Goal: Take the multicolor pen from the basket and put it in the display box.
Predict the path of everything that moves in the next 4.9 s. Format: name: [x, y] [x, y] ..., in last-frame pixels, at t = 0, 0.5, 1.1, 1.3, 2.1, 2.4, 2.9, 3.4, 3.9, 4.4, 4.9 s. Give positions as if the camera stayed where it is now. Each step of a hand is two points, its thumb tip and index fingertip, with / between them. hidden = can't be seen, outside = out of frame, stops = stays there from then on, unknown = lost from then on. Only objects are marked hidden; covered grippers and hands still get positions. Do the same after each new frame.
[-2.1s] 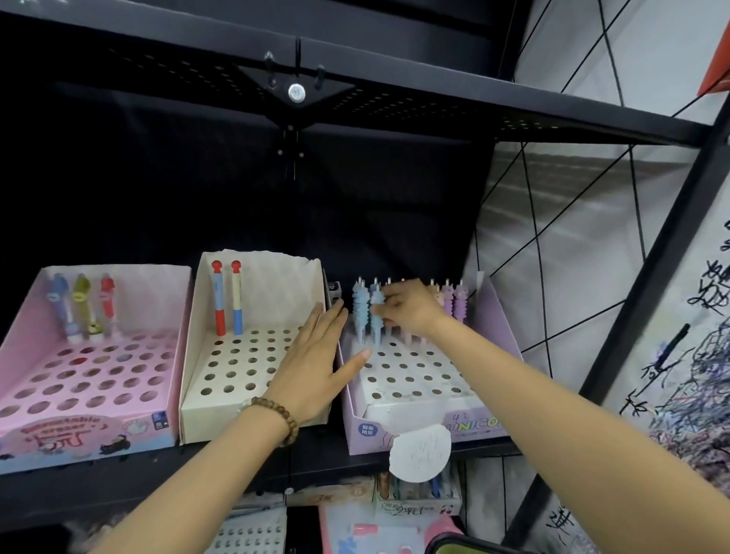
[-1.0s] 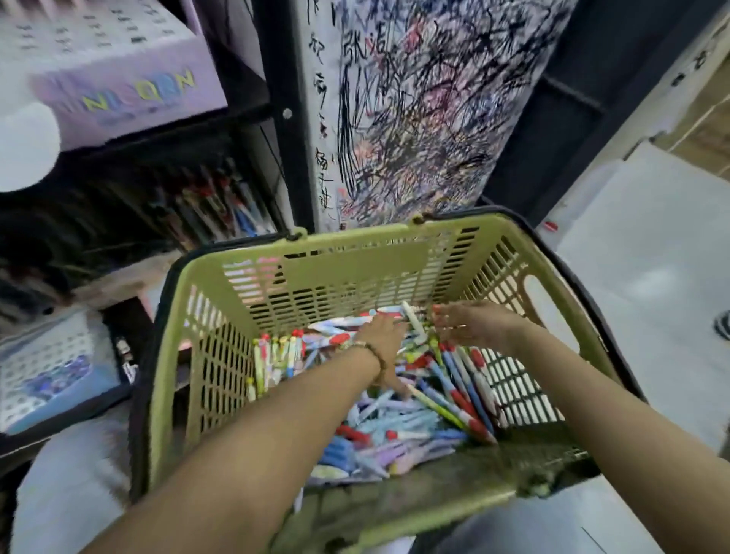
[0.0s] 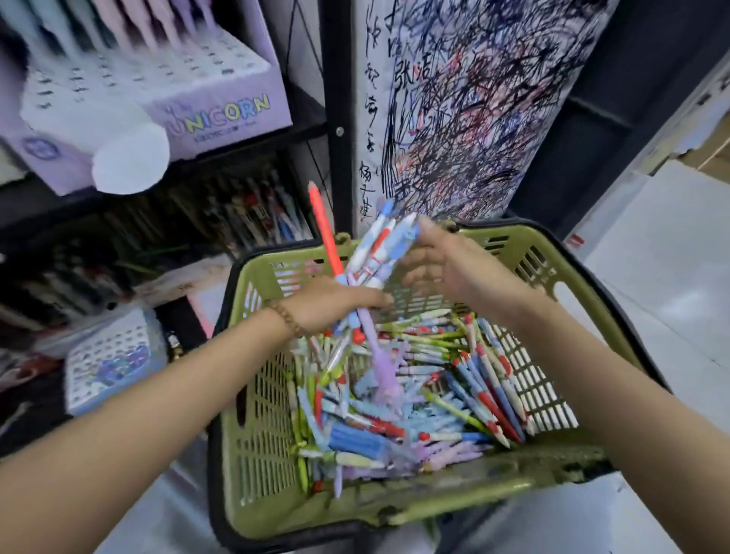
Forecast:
bunch of assorted pens: [363, 280] outside outside outside outside outside outside outside outside outside outside
long red and blue pen: [334, 257] outside outside outside outside outside outside outside outside outside outside
blue and white pen with red tip: [390, 251] outside outside outside outside outside stops
purple unicorn pen: [379, 356] [112, 249] outside outside outside outside outside outside outside outside outside
green and white pen: hidden [34, 296] outside outside outside outside outside [18, 83] [12, 107] outside outside
left hand: [390, 299]/[365, 325] outside/[19, 169] outside outside outside outside outside outside outside outside outside
right hand: [412, 224]/[392, 250] outside outside outside outside outside outside outside outside outside outside

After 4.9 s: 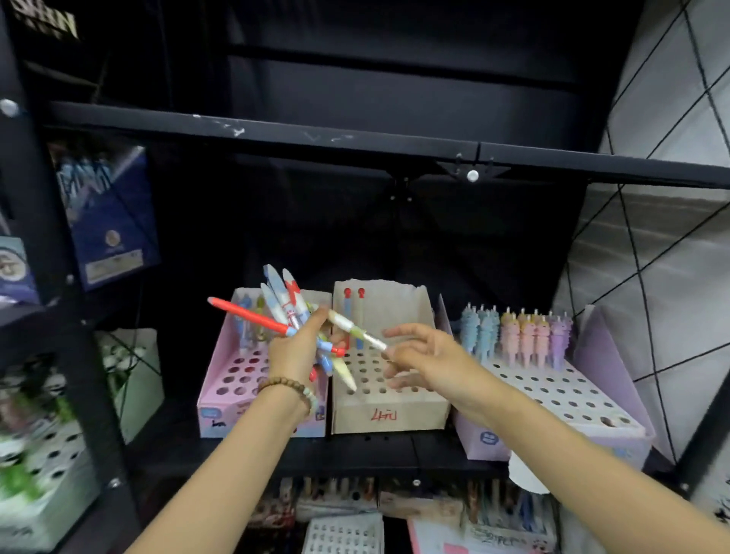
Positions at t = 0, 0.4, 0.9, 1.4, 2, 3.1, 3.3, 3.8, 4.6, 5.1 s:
bunch of assorted pens: [297, 323] [192, 344] [187, 359] [190, 360] [226, 349] [196, 360] [193, 358] [216, 333] [180, 358] [181, 357]
long red and blue pen: [281, 328] [169, 345] [168, 359] [168, 364] [209, 341] [174, 362] [172, 362] [206, 347] [170, 369] [172, 371]
green and white pen: [358, 332] [307, 303] [264, 321] [257, 324] [249, 314] hidden hidden hidden hidden hidden
green and white pen: [340, 368] [219, 393] [208, 410] [212, 401] [251, 384] [251, 330] [249, 327] [249, 331] stops
blue and white pen with red tip: hidden hidden hidden hidden [236, 337] [214, 358] [214, 358] [273, 323] [238, 317] [236, 334]
left hand: [324, 309]/[329, 333] [223, 330]/[225, 350] [217, 350]/[217, 361] [211, 347]/[219, 354] [254, 333]/[263, 344] [218, 343]/[222, 347] [217, 340]/[223, 346] [254, 319]/[258, 324] [206, 349]/[214, 364] [207, 347]/[213, 363]
right hand: [384, 353]/[379, 337] [320, 287]/[318, 287] [256, 304]/[274, 310] [253, 324]/[261, 319] [252, 319]/[245, 322] [243, 315]/[255, 307] [242, 321]/[253, 310] [282, 332]/[283, 319] [224, 289]/[241, 298] [225, 302]/[233, 304]

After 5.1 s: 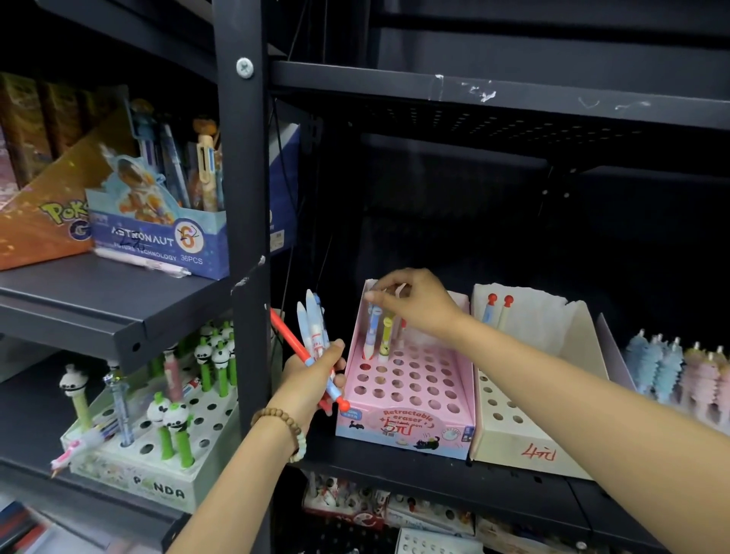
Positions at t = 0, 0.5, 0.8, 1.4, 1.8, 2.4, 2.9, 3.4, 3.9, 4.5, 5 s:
bunch of assorted pens: [317, 345] [342, 341] [370, 341] [318, 352] [326, 338] [356, 328] [330, 328] [335, 330] [361, 313] hidden hidden
long red and blue pen: [308, 359] [326, 355] [355, 351] [310, 359] [310, 353] [352, 333] [327, 331] [332, 333] [357, 314] [331, 325] [339, 331]
blue and white pen with red tip: hidden [370, 318] [405, 321] [379, 322] [370, 339] stops
red and white pen with pale blue tip: hidden hidden hidden [327, 333] [334, 324] [395, 318] [441, 313] [401, 328] [405, 330] [410, 334] hidden
pink and white pen with pale blue tip: hidden hidden hidden hidden hidden [353, 314] [331, 316] [337, 321] [372, 310] [446, 281] [411, 327]
left hand: [342, 339]/[347, 356] [374, 337]/[377, 337] [402, 336]/[410, 336] [338, 336]/[344, 363] [343, 321]/[353, 325] [387, 305]/[400, 305] [345, 305]/[363, 321] [343, 306]/[363, 318] [367, 287]/[378, 273] [338, 299]/[356, 312] [339, 314]/[355, 319]
right hand: [364, 294]/[369, 296] [386, 285]/[377, 293] [422, 275]/[403, 267] [371, 287]/[385, 277] [379, 298]/[374, 291] [434, 332]/[426, 332] [453, 277]/[457, 267] [400, 313]/[399, 289] [397, 336]/[386, 331] [471, 256]/[466, 245] [412, 306]/[414, 297]

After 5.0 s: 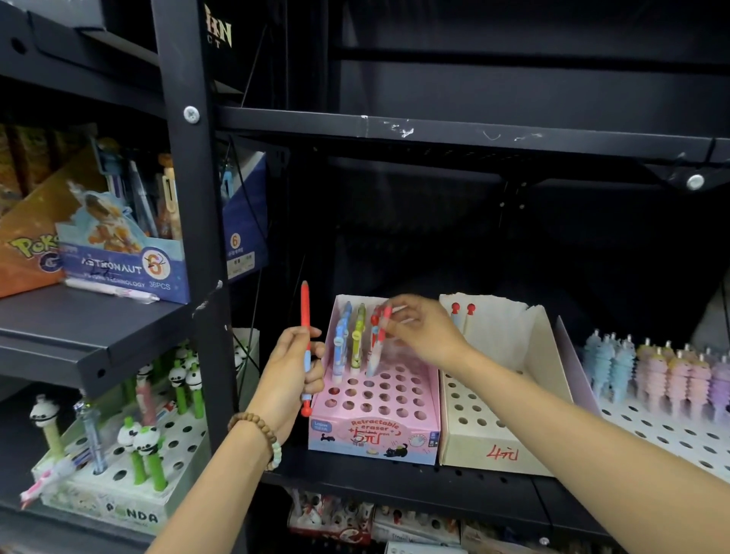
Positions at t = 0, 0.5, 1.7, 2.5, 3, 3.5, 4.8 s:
long red and blue pen: [306, 347] [321, 333] [473, 326] [457, 343] stops
left hand: [307, 331]/[322, 335] [319, 316]/[334, 308] [468, 393]/[442, 340] [477, 385]/[451, 336] outside outside outside
right hand: [377, 319]/[380, 310] [378, 326]/[381, 321] [479, 297]/[474, 291] [471, 357]/[470, 345] outside outside outside

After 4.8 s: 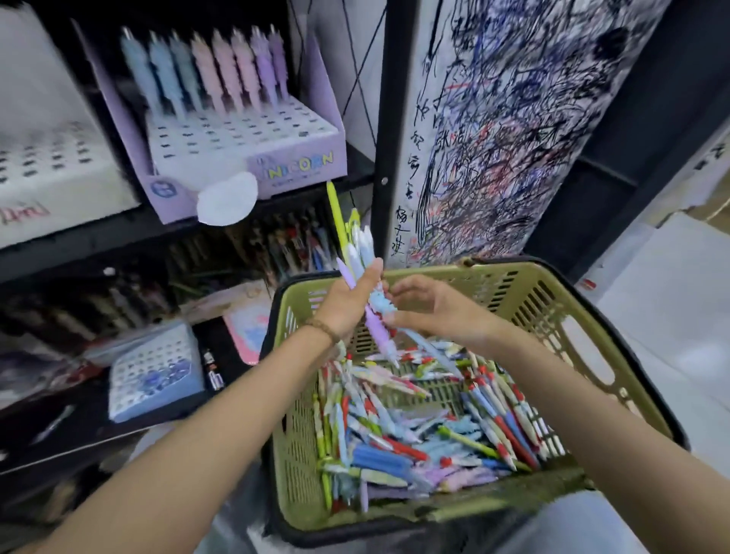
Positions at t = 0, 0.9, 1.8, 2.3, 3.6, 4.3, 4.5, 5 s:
bunch of assorted pens: [363, 274] outside outside outside [23, 32] [111, 63] [119, 66] [122, 67]
blue unicorn pen: [411, 334] [264, 60] [189, 52] [192, 55] [186, 75] stops
purple unicorn pen: [371, 316] outside outside outside [97, 75] [287, 32] [295, 43] [294, 57]
left hand: [389, 259]/[386, 283] outside/[40, 14] outside/[8, 35] outside/[7, 40] outside/[54, 23] [119, 31]/[149, 66] [122, 32]/[153, 67] [127, 34]/[156, 69]
right hand: [386, 316]/[386, 297] [245, 2]/[231, 13] outside outside [142, 114]/[153, 98] outside outside [294, 34]/[298, 26]

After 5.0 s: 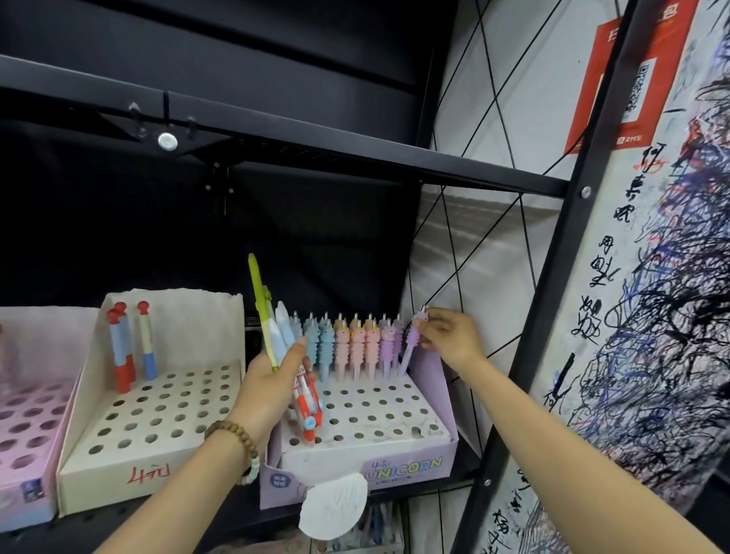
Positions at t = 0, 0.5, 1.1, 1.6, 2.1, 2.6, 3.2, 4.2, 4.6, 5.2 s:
bunch of assorted pens: [287, 354] [291, 356] [255, 355] [114, 344] outside outside outside outside outside outside
red and white pen with pale blue tip: hidden hidden [286, 364] [172, 321] [44, 340] outside outside outside outside hidden
left hand: [302, 334]/[311, 355] [305, 338]/[313, 353] [286, 329]/[294, 343] [161, 314]/[172, 324] outside outside outside outside outside outside
right hand: [416, 324]/[418, 316] [397, 331]/[404, 334] [307, 386]/[299, 393] [214, 340]/[204, 346] [62, 294]/[75, 280] outside outside outside outside outside

